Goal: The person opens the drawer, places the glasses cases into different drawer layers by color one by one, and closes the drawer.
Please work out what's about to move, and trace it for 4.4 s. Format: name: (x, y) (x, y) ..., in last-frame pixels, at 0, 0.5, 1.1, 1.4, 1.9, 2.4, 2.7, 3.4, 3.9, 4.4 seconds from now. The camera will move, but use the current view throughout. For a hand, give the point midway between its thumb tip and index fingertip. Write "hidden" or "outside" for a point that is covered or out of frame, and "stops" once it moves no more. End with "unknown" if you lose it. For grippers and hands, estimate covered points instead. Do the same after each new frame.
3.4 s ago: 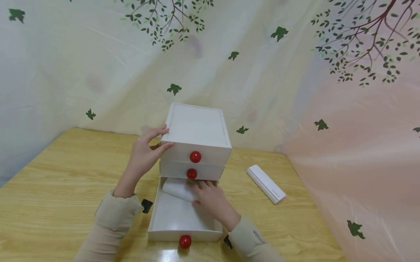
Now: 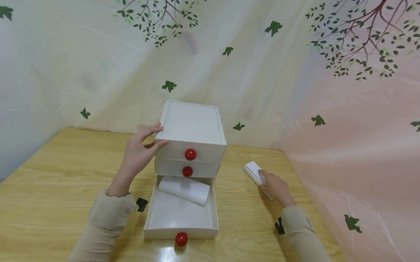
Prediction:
white rectangular case with small lettering: (261, 180) (260, 180) (251, 188) (243, 195) (221, 197) (202, 197) (190, 199) (180, 209) stops
right hand: (260, 178) (260, 180) (254, 191) (246, 198) (226, 202) (207, 201) (194, 203) (182, 211) (178, 212) (177, 212)

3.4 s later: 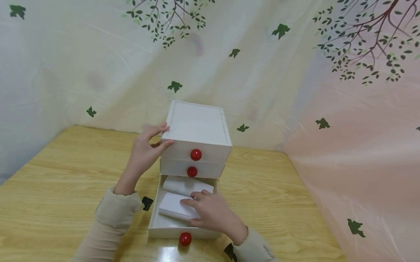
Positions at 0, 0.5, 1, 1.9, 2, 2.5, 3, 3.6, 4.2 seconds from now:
right hand: (186, 211) (182, 212) (181, 212) (189, 214) (189, 218) (192, 235) (190, 241) (184, 245) (185, 236)

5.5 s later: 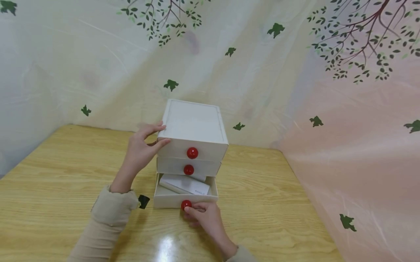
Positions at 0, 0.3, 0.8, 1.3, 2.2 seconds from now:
white drawer with red knob: (186, 193) (186, 192) (185, 189) (186, 185) (186, 179)
right hand: (186, 207) (186, 206) (185, 201) (185, 193) (188, 184)

